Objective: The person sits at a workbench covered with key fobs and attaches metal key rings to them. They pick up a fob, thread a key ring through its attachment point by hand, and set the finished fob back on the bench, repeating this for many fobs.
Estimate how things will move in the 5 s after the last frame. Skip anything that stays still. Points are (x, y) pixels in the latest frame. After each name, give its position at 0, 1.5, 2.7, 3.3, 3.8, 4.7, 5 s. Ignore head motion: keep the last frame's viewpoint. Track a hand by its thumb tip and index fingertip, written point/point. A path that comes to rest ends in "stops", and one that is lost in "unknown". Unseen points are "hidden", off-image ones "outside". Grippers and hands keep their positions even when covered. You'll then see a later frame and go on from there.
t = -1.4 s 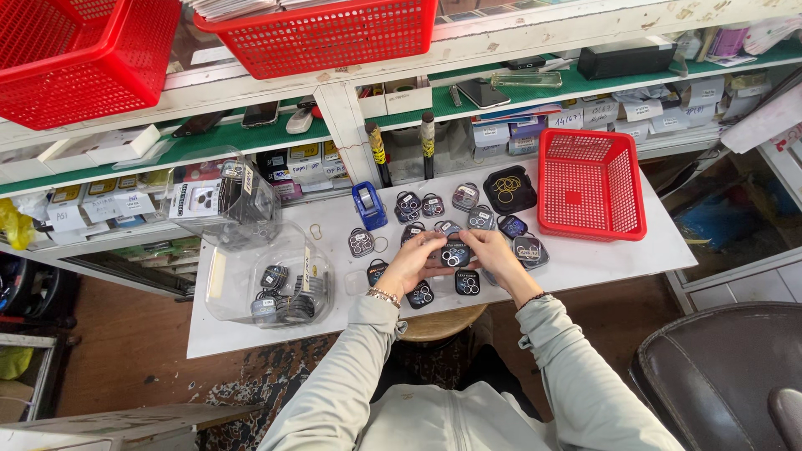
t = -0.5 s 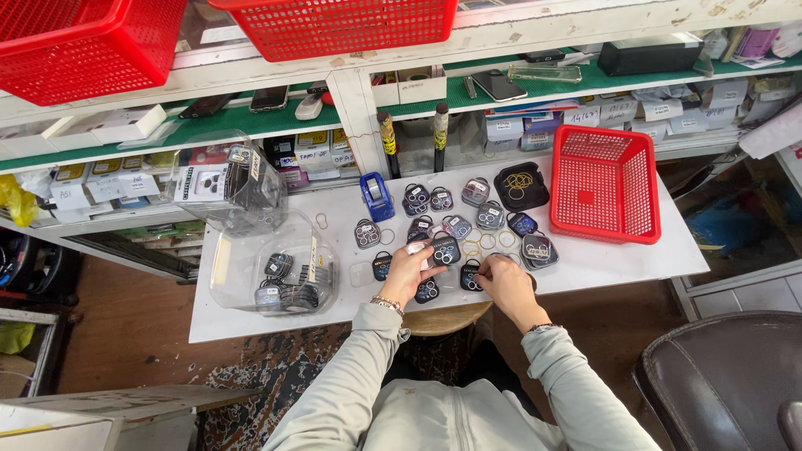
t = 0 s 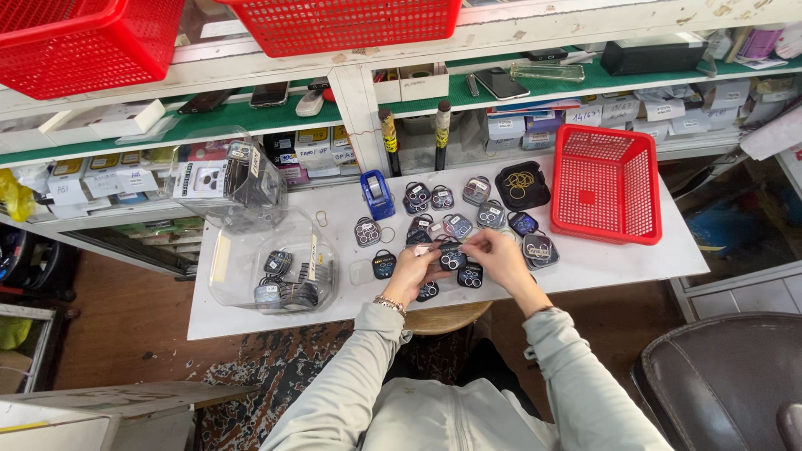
black fob card with silver rings: (452, 257) (451, 255) (441, 247) (444, 251) (439, 248) (470, 268) (477, 268)
black fob card with blue rings: (470, 274) (470, 274) (470, 274) (470, 274) (470, 274) (541, 249) (587, 270)
left hand: (439, 251)/(442, 245) (440, 246)/(445, 243) (428, 241)/(432, 237) (429, 246)/(434, 242) (424, 243)/(428, 239) (458, 261)/(462, 256) (465, 261)/(469, 256)
right hand: (466, 249)/(472, 246) (461, 249)/(465, 245) (472, 275)/(476, 267) (469, 251)/(475, 250) (467, 250)/(476, 240) (534, 265)/(547, 236) (577, 284)/(590, 257)

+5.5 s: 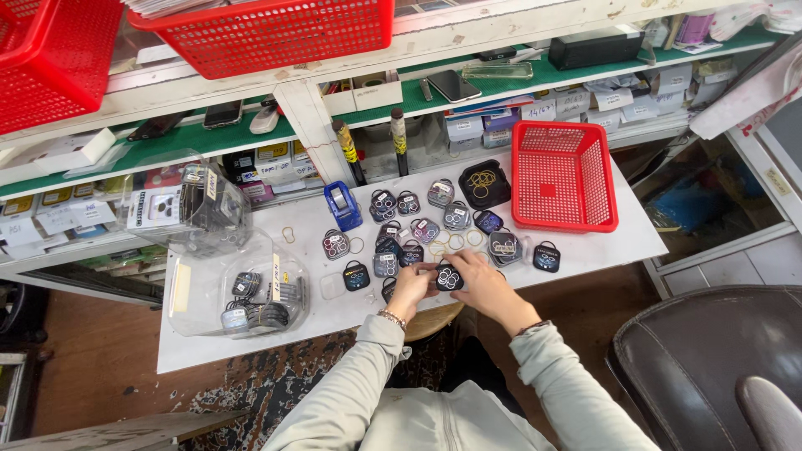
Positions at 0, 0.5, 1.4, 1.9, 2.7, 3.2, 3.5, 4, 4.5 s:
black fob card in labelled clear case: (456, 217) (456, 217) (432, 210) (413, 219) (414, 225) (401, 227) (397, 210) (399, 218) (410, 223)
left hand: (437, 269)/(441, 264) (419, 270)/(415, 270) (411, 218)/(423, 206) (394, 232)/(408, 213) (397, 244)/(403, 216) (381, 231)/(396, 204) (391, 221)/(393, 185) (404, 233)/(397, 202) (424, 238)/(412, 207)
right hand: (457, 297)/(448, 255) (450, 299)/(441, 261) (433, 231)/(431, 191) (420, 232)/(415, 200) (410, 241)/(408, 200) (408, 251)/(405, 200) (411, 235)/(403, 196) (414, 233)/(405, 211) (419, 234)/(413, 211)

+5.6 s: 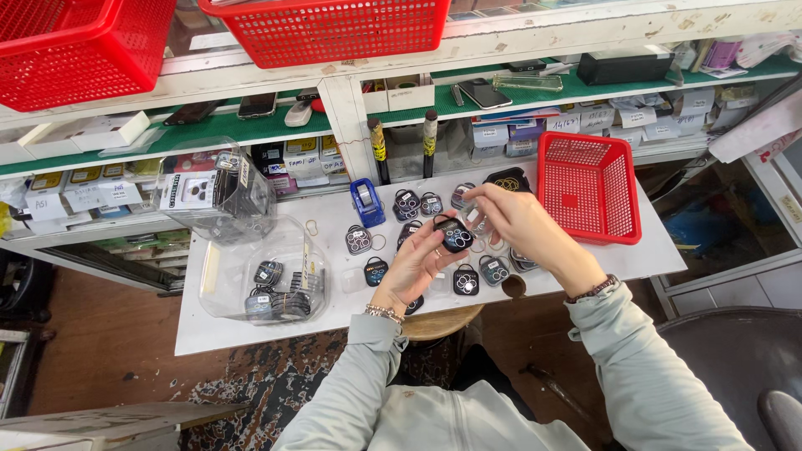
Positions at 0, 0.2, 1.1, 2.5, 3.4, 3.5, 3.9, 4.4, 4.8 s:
black fob card in labelled clear case: (454, 234) (451, 234) (461, 221) (456, 216) (492, 232) (487, 225) (476, 221) stops
left hand: (440, 230)/(455, 215) (435, 230)/(451, 211) (443, 220)/(456, 197) (454, 229)/(454, 200) (453, 241)/(444, 232) (438, 233)/(433, 228) (414, 238)/(417, 234) (402, 232)/(408, 228) (403, 240)/(408, 238)
right hand: (480, 204)/(468, 196) (478, 205)/(472, 195) (494, 221)/(489, 207) (468, 233)/(469, 207) (493, 245)/(501, 233) (493, 235)/(505, 215) (468, 235)/(490, 202) (479, 226)/(505, 207) (467, 227)/(493, 207)

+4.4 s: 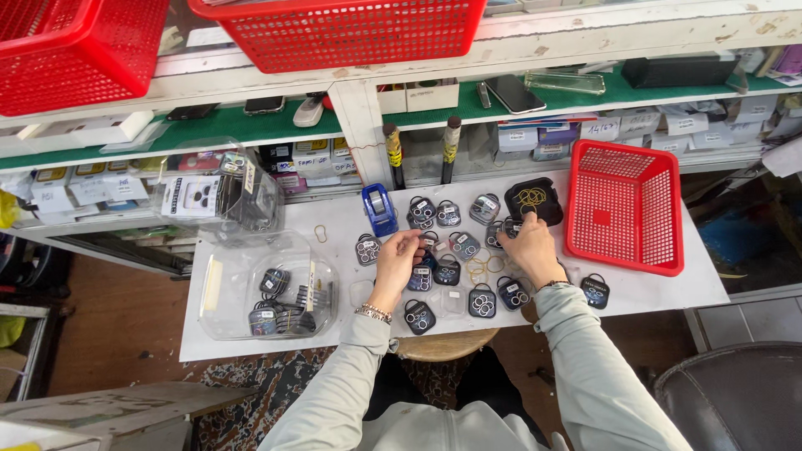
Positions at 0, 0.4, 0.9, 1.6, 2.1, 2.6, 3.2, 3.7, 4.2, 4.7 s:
dark fob card with silver rings: (420, 317) (420, 317) (421, 313) (408, 309) (407, 312) (391, 314) (383, 313) stops
bundle of grey cased fobs: (274, 282) (274, 282) (274, 282) (274, 282) (274, 282) (274, 282) hidden hidden (318, 242) (357, 173)
left hand: (415, 239)/(421, 234) (415, 248)/(421, 245) (429, 331)/(418, 295) (412, 326)/(403, 293) (408, 328)/(400, 296) (393, 329)/(387, 289) (335, 269)/(337, 277) (253, 228)/(256, 223) (309, 246)/(295, 236) (293, 228)/(295, 224)
right hand: (498, 234)/(527, 215) (485, 236)/(515, 215) (452, 265)/(457, 252) (432, 290)/(425, 281) (420, 298)/(409, 297) (428, 303)/(430, 291) (376, 254)/(382, 243) (307, 241)/(300, 212) (324, 244)/(329, 206) (343, 174)/(351, 162)

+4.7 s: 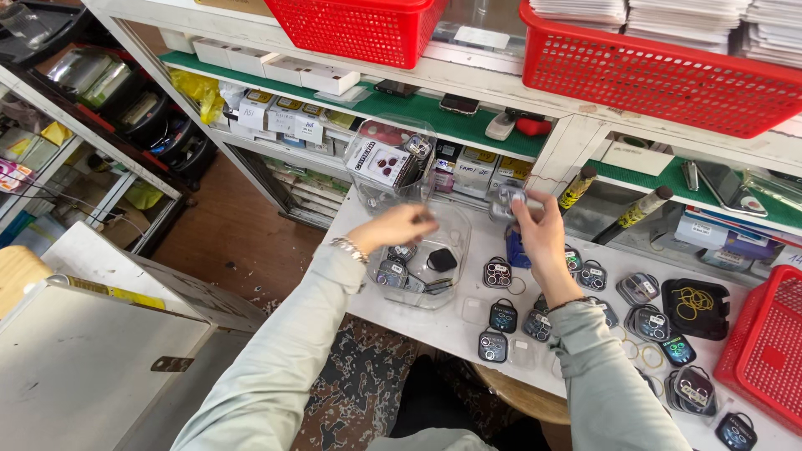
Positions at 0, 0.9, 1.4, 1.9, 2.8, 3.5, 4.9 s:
bundle of grey cased fobs: (508, 200) (479, 238) stops
dark fob in shiny clear case: (441, 259) (448, 240) (531, 262) (613, 254) (525, 284) stops
cased fob with pink rings: hidden hidden hidden hidden hidden (510, 266) (495, 271)
stack of dark cased fobs: hidden hidden hidden hidden hidden (403, 248) (429, 233)
left hand: (437, 228)/(434, 224) (433, 226)/(442, 233) (522, 239)/(527, 245) (535, 219)/(536, 223) (417, 287)/(431, 272) (494, 289)/(493, 293) (417, 235)/(423, 216)
right hand: (511, 200)/(518, 191) (474, 231)/(463, 218) (553, 257)/(531, 237) (620, 258)/(619, 237) (543, 259)/(541, 252) (506, 286)/(514, 249) (465, 235)/(463, 212)

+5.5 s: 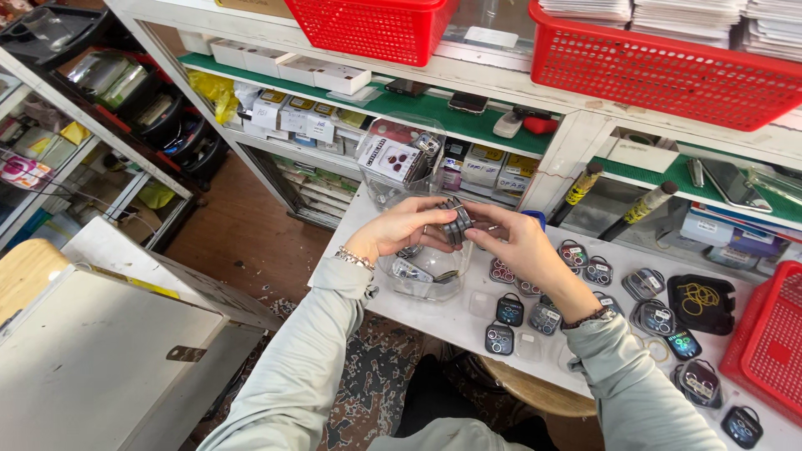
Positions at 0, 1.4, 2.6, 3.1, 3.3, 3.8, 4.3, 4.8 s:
stack of dark cased fobs: (455, 220) (478, 241) (534, 285) (575, 299) (568, 300) (554, 300) (544, 291) (530, 294)
cased black fob with white label: hidden (503, 225) (623, 292) (663, 322) stops
cased grey fob with white label: hidden hidden hidden hidden (600, 292) (590, 308) (573, 290) (535, 300)
left hand: (449, 213)/(462, 212) (472, 220)/(491, 226) (529, 265)/(534, 277) (564, 278)/(573, 288) (561, 273)/(581, 285) (556, 272)/(557, 287) (546, 263)/(547, 281) (533, 295)/(540, 283)
right hand: (470, 232)/(467, 202) (520, 225)/(511, 207) (630, 302)/(642, 294) (583, 304)/(583, 274) (618, 294)/(602, 269) (586, 313)/(600, 304) (600, 293)/(585, 282) (545, 296)/(539, 280)

